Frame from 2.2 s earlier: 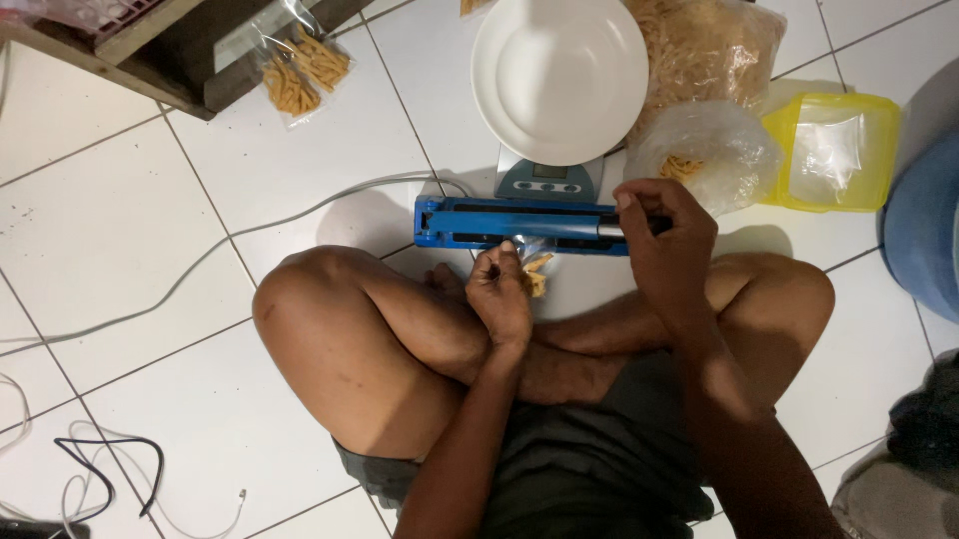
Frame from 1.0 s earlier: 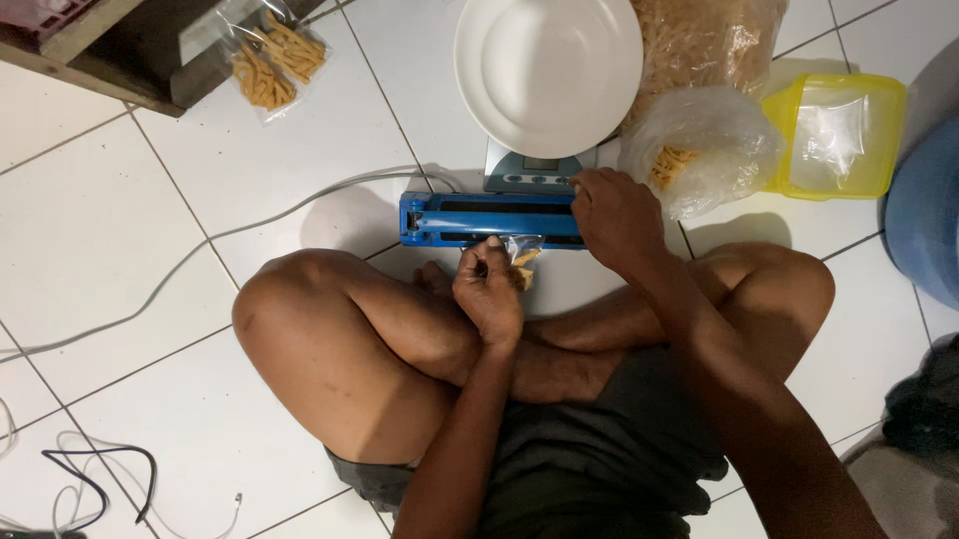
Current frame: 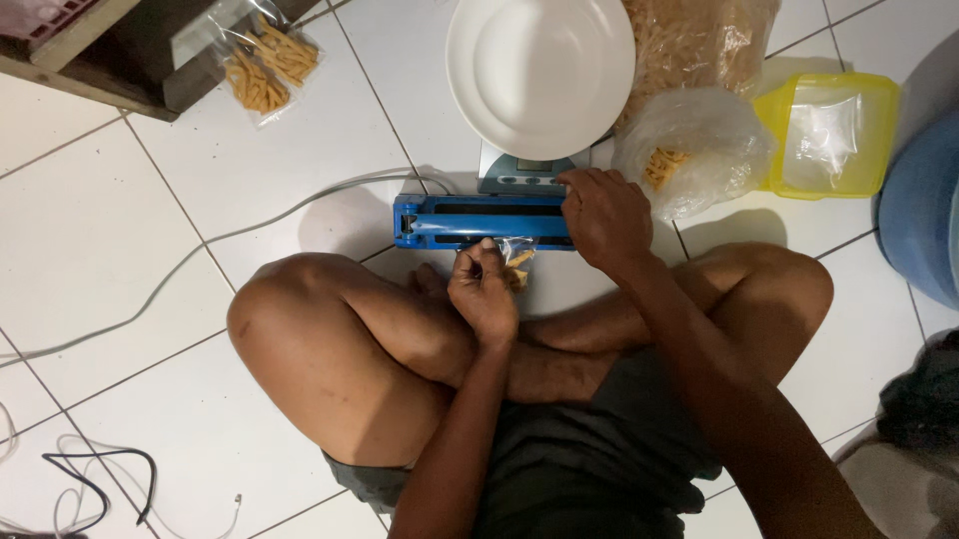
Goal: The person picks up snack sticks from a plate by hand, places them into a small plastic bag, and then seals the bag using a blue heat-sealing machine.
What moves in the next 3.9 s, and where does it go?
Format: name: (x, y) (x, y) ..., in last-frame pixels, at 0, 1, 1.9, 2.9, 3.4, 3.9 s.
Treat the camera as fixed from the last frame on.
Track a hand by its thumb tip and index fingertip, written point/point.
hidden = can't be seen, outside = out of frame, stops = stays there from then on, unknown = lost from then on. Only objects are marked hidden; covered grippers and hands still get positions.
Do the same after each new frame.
small clear snack bag: (515, 264) (529, 257) (452, 174) (291, 63) (314, 73) (314, 73)
translucent white plastic bag: (692, 153) (692, 153) (692, 153) (692, 153) (692, 153) (711, 131)
left hand: (486, 244)/(497, 254) (502, 239)/(505, 230) (403, 147)/(413, 145) (213, 36)/(183, 20) (551, 156)/(565, 149) (647, 138)/(670, 72)
right hand: (567, 183)/(564, 180) (547, 252)/(548, 212) (593, 156)/(593, 156) (631, 224)/(624, 218) (745, 213)/(749, 219) (658, 155)/(668, 171)

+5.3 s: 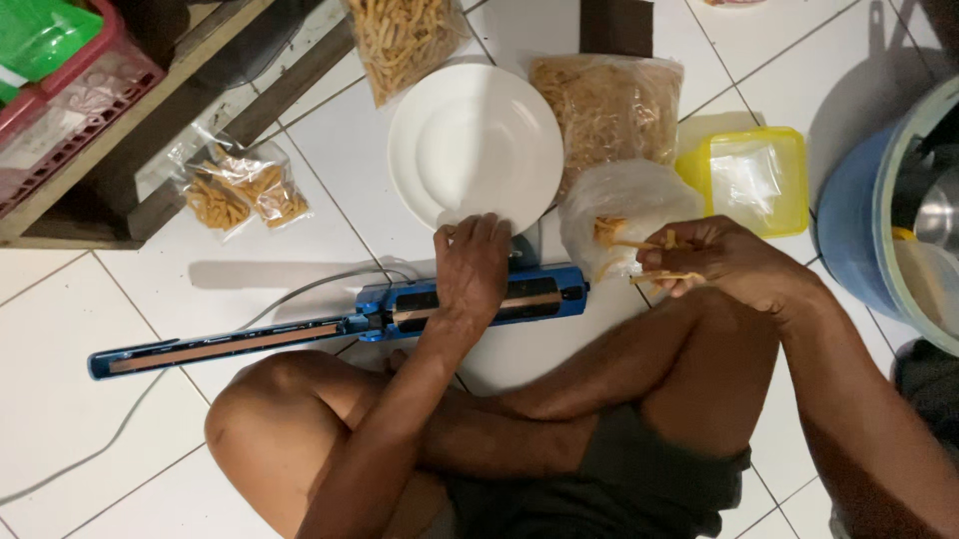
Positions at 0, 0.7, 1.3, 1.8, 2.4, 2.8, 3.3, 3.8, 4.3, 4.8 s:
small clear snack bag: hidden hidden hidden hidden hidden hidden (731, 197) (785, 179) (618, 169) (484, 197)
handful of snack sticks: (659, 258) (481, 167) stops
left hand: (495, 246)/(504, 231) (492, 244)/(506, 229) (495, 241)/(505, 233) (505, 236)/(507, 209) (430, 203)/(428, 169) (471, 224)/(477, 201) (468, 221)/(474, 197) (500, 216)/(507, 190) (622, 165)/(630, 154) (443, 198)/(442, 189)
right hand: (644, 260)/(649, 269) (520, 140)/(503, 120) (600, 274)/(613, 264) (558, 194)/(555, 168) (766, 202)/(770, 187) (706, 192)/(701, 193) (738, 175)/(742, 174) (803, 145)/(811, 156) (622, 186)/(625, 163) (532, 188)/(525, 183)

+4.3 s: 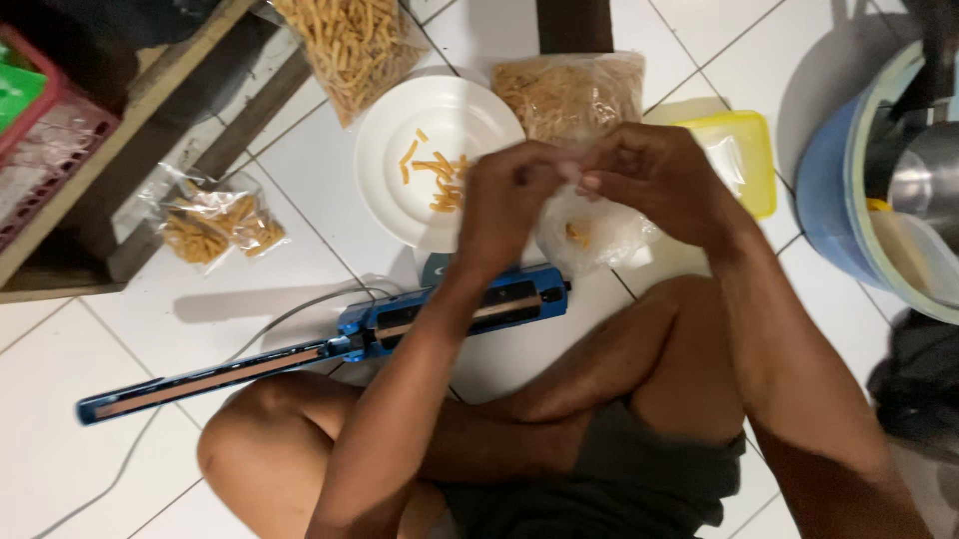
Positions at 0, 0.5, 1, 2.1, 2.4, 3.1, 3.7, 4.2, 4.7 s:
small clear snack bag: (572, 171) (446, 210) (447, 235) (443, 247) (443, 220) (453, 262) (445, 254) (435, 251) (409, 238)
left hand: (576, 167)/(582, 155) (405, 215)/(404, 206) (464, 253)/(430, 228) (438, 232)/(436, 232) (445, 232)/(437, 183) (464, 274)/(460, 266) (461, 253)/(440, 222) (451, 241)/(429, 220) (419, 226)/(400, 226)
right hand: (579, 187)/(580, 164) (493, 196)/(487, 192) (474, 223)/(490, 204) (450, 269)/(442, 269) (472, 236)/(468, 231) (472, 267)/(458, 256) (447, 276)/(429, 260) (450, 265)/(444, 262) (478, 163)/(464, 153)

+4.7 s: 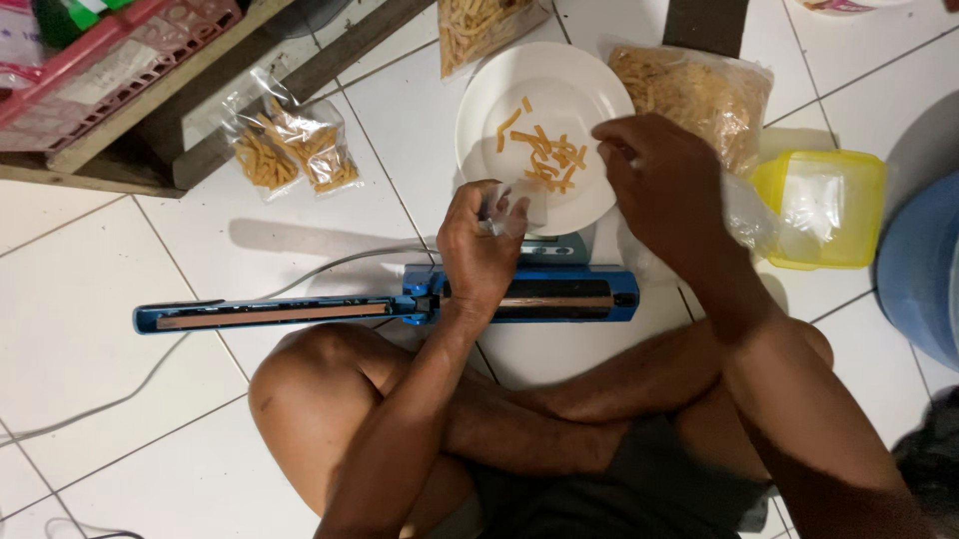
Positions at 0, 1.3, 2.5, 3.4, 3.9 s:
small clear snack bag: (509, 210) (520, 196) (504, 194) (512, 183) (525, 183)
handful of snack sticks: (547, 156) (543, 169) (536, 142) (546, 151) (566, 149)
right hand: (605, 147)/(594, 133) (547, 155)/(562, 148) (526, 117)/(535, 99) (549, 189)/(546, 162) (578, 135)/(579, 130)

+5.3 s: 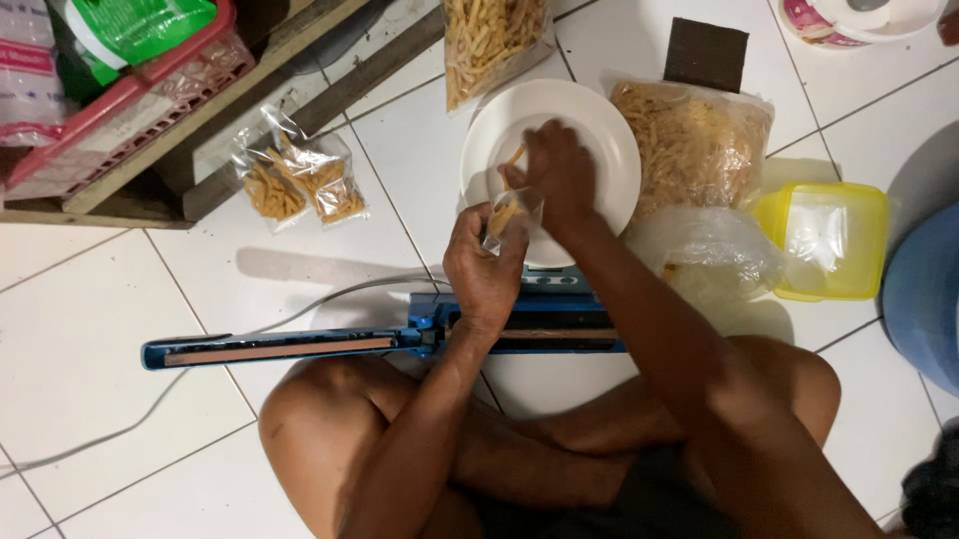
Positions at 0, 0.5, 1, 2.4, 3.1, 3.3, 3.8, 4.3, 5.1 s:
small clear snack bag: (509, 217) (510, 215) (523, 220) (534, 225) (496, 206) (495, 203) (492, 205) (494, 205) (514, 216)
handful of snack sticks: (520, 156) (541, 193) (572, 201) (557, 173) (567, 183) (554, 173) (553, 196) (548, 202) (578, 178)
left hand: (517, 216)/(500, 210) (516, 213)/(498, 204) (533, 221)/(510, 212) (557, 228)/(535, 221) (523, 211)/(498, 201) (519, 211)/(495, 201) (518, 207)/(494, 198) (521, 210)/(496, 200) (535, 219)/(511, 206)
right hand: (506, 170)/(529, 139) (550, 188)/(543, 184) (549, 199)/(550, 181) (544, 184)/(545, 160) (587, 222)/(576, 162) (562, 190)/(559, 166) (552, 199)/(545, 186) (579, 187)/(575, 168) (578, 188)/(570, 168)

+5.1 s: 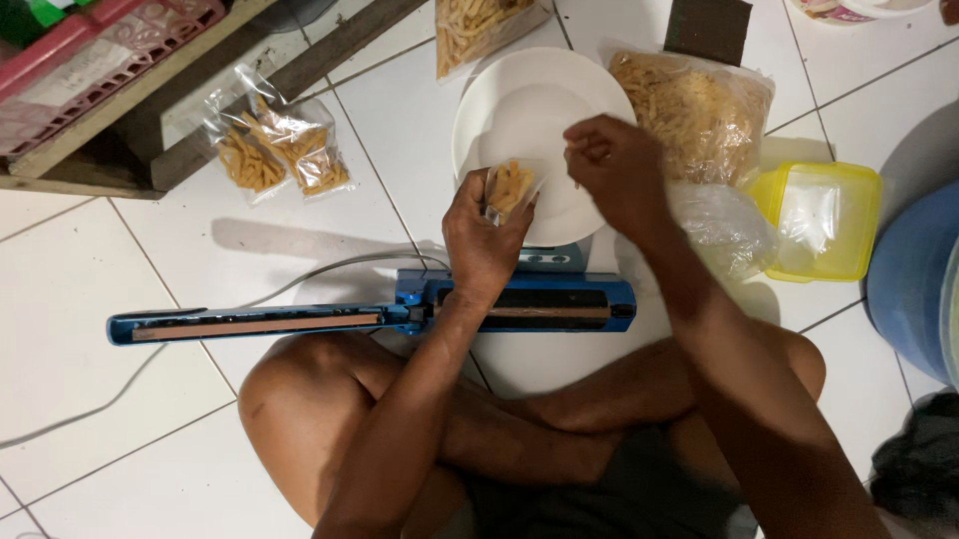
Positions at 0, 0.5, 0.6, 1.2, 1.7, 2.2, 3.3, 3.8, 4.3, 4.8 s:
small clear snack bag: (508, 189) (528, 194) (526, 196) (509, 194) (520, 193) (552, 236) (634, 369) (616, 367) (633, 374) (606, 347)
handful of snack sticks: (575, 150) (540, 186) (527, 195) (510, 193) (520, 192) (556, 263) (643, 425) (624, 419) (652, 432) (621, 397)
left hand: (530, 193)/(505, 178) (547, 207)/(530, 187) (547, 208)/(530, 194) (531, 197)/(507, 180) (539, 202)/(516, 176) (581, 288)/(473, 183) (635, 402)/(633, 352) (621, 377)/(608, 351) (622, 360)/(619, 349) (580, 341)/(592, 330)
right hand: (574, 161)/(567, 139) (548, 176)/(544, 159) (546, 180)/(552, 172) (554, 139)/(557, 124) (556, 176)/(541, 166) (593, 259)/(591, 248) (700, 416)/(692, 381) (675, 393)/(673, 389) (683, 374)/(676, 371) (630, 335)/(629, 325)

